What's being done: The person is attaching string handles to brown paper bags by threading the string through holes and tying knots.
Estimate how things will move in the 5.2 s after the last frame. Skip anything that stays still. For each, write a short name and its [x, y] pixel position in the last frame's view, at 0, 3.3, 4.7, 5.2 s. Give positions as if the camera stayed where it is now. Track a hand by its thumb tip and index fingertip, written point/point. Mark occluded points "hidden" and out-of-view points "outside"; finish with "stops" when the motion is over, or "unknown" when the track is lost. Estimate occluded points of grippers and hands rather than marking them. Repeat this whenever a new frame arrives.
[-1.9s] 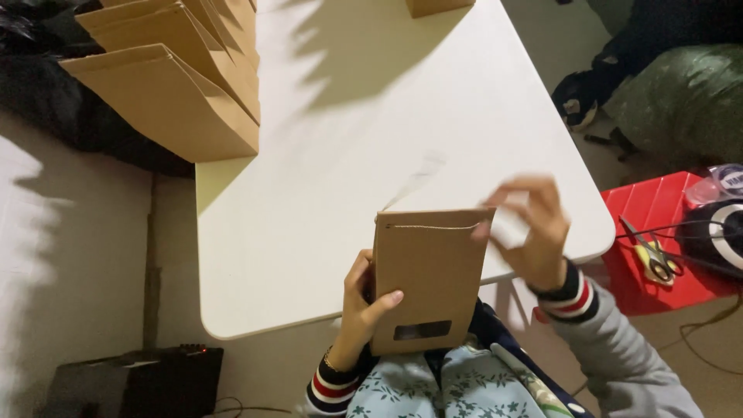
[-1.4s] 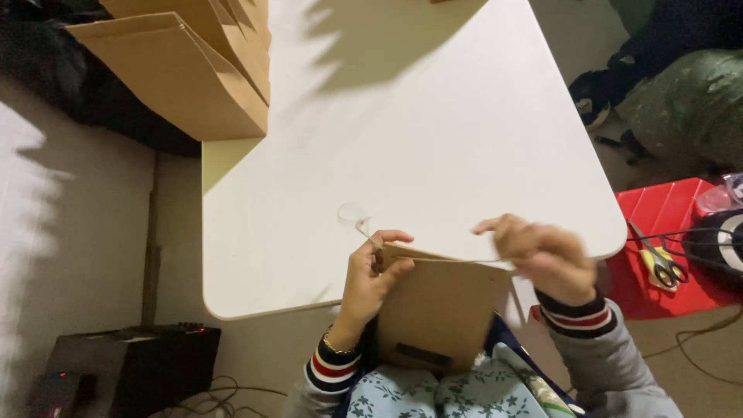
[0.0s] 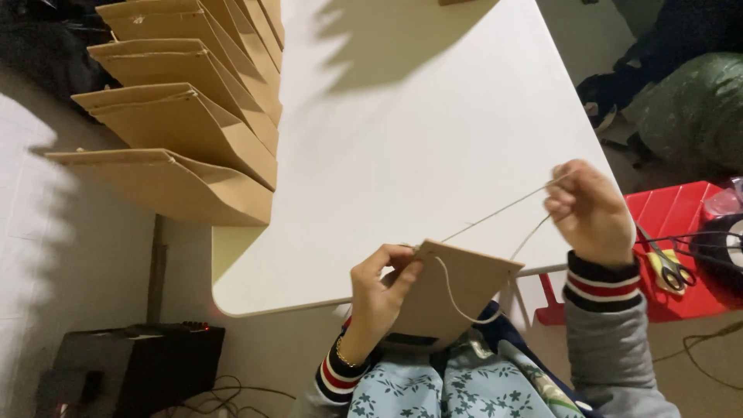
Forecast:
brown paper bag with window and string: [447, 296] outside stops
brown paper bag with window and string: [174, 188] [223, 236] [311, 236] [356, 201]
left hand: [420, 264]/[416, 259] [233, 270]/[196, 261] [295, 279]/[274, 250] [349, 267]/[318, 211]

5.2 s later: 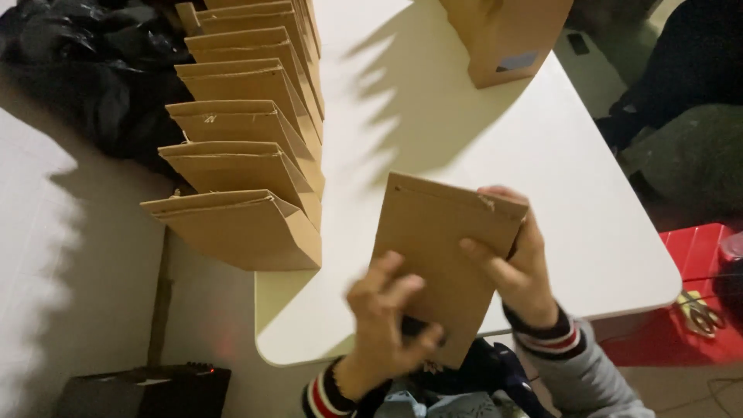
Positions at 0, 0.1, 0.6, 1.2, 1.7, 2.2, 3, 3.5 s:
brown paper bag with window and string: [441, 265] [444, 275] [452, 241] [470, 251] [448, 266] [481, 292] [489, 322] [519, 362]
left hand: [445, 334]/[409, 277] [411, 291]/[376, 230] [425, 248]/[419, 223] [443, 238]/[439, 221] [411, 229]/[403, 233] [467, 246]/[457, 245] [460, 259]/[453, 265] [485, 309]/[475, 298]
right hand: [466, 245]/[488, 199] [470, 234]/[488, 187] [474, 195]/[471, 182] [472, 189]/[477, 185] [572, 244]/[573, 249] [482, 236]/[482, 243] [531, 256]/[516, 231] [522, 194]/[561, 216]

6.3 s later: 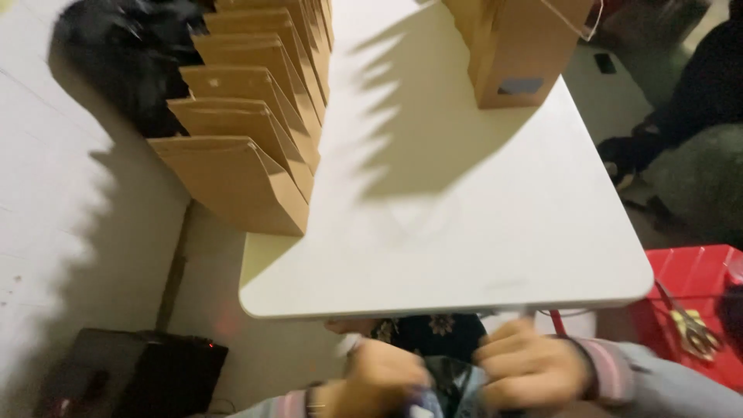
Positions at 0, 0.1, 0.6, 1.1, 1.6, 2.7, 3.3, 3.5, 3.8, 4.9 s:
brown paper bag with window and string: [236, 186] [236, 186] [236, 186] [236, 186] [247, 222] [436, 308] [458, 334] [445, 310] [441, 308] [460, 327]
left hand: [376, 367]/[390, 368] [434, 371]/[433, 378] [534, 363]/[531, 369] [473, 372]/[477, 389] [253, 239]/[220, 199] [420, 283]/[412, 251] [452, 304]/[443, 294] [441, 280]/[445, 258] [433, 265]/[435, 260] [429, 280]/[423, 294]
right hand: [528, 387]/[497, 386] [437, 411]/[411, 412] [409, 22]/[399, 16] [334, 89]/[322, 93] [262, 205]/[242, 195] [488, 231]/[479, 223] [515, 175]/[530, 138] [453, 261]/[466, 245] [450, 254]/[452, 255] [456, 274]/[465, 284]

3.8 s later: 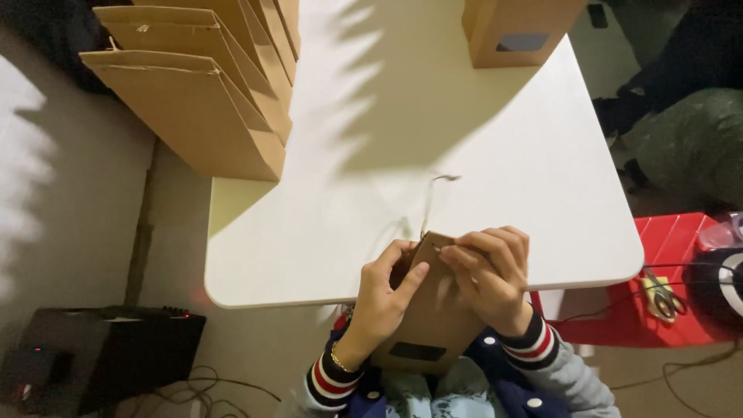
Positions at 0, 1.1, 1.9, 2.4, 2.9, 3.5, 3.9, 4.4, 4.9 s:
brown paper bag with window and string: [432, 304] [452, 323] [429, 313] [454, 333] [457, 331] [425, 264] [563, 43] [558, 18] [567, 20]
brown paper bag with window and string: [189, 116] [189, 116] [189, 116] [189, 116] [189, 116] [189, 116] [189, 116] [205, 148] [370, 228]
left hand: [427, 263]/[428, 255] [422, 279]/[414, 293] [422, 269]/[416, 266] [443, 290]/[436, 273] [436, 286]/[434, 285] [367, 230]/[368, 231] [220, 169]/[161, 152] [219, 182]/[178, 157] [363, 273]/[332, 249]
right hand: [446, 251]/[448, 252] [450, 268]/[458, 278] [442, 331]/[452, 312] [492, 220]/[513, 214] [494, 197]/[508, 191] [477, 299]/[465, 213] [568, 71]/[598, 15] [577, 38]/outside [552, 107]/[607, 68]

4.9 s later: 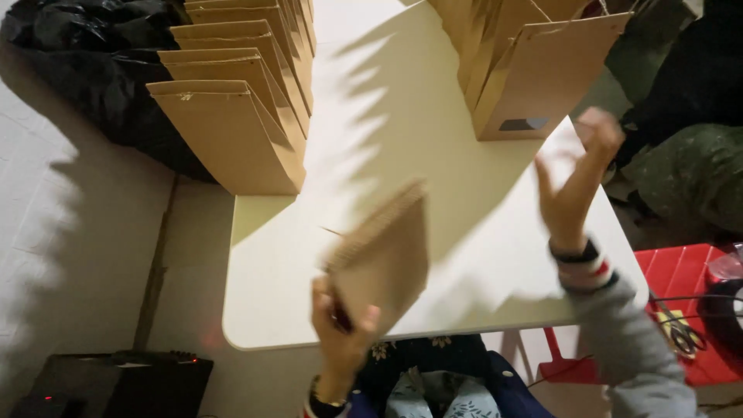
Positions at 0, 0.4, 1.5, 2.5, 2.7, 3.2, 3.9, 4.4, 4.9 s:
brown paper bag with window and string: [381, 265] [453, 311] [445, 350] [471, 367] [458, 353] [411, 350] [457, 353] [417, 342] [469, 363]
left hand: [375, 307]/[345, 286] [469, 391]/[459, 316] [423, 360]/[418, 321] [441, 373]/[446, 307] [437, 356]/[437, 301] [367, 300]/[365, 282] [430, 313]/[430, 303] [420, 307]/[416, 298] [443, 335]/[440, 317]
right hand: [539, 153]/[583, 119] [486, 355]/[475, 273] [485, 269]/[486, 268] [526, 232]/[531, 203] [545, 273]/[532, 260] [453, 367]/[453, 378] [471, 307]/[461, 320] [557, 197]/[552, 211] [491, 231]/[496, 228]

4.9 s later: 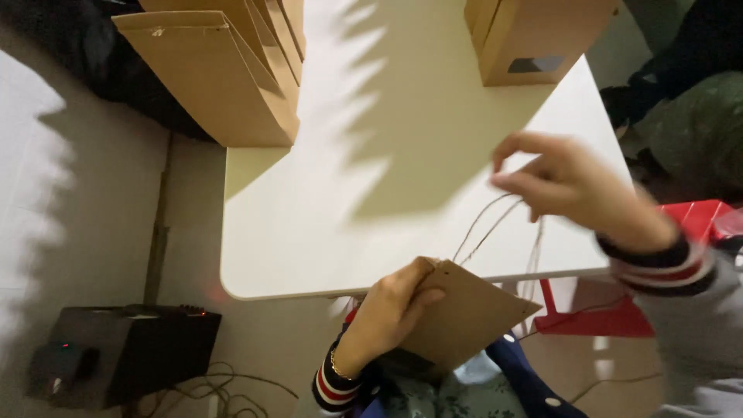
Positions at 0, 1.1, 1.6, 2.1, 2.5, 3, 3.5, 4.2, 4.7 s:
brown paper bag with window and string: [464, 316] [584, 40] [596, 42] stops
brown paper bag with window and string: [215, 81] [215, 81] [231, 111] [459, 241] [472, 288] [447, 296] [467, 295] [468, 288] [463, 302]
left hand: [440, 290]/[438, 272] [220, 141]/[140, 124] [239, 161]/[208, 145] [483, 331]/[470, 318] [442, 301]/[429, 260] [421, 306]/[408, 278] [424, 299]/[419, 272] [425, 288]/[419, 274] [433, 286]/[432, 258]
right hand: [494, 183]/[499, 180] [569, 76]/[615, 11] [677, 90]/[736, 67] [488, 255]/[521, 192] [509, 247]/[554, 217] [500, 215]/[495, 212] [519, 230]/[509, 226] [509, 267]/[507, 240] [517, 227]/[510, 191]

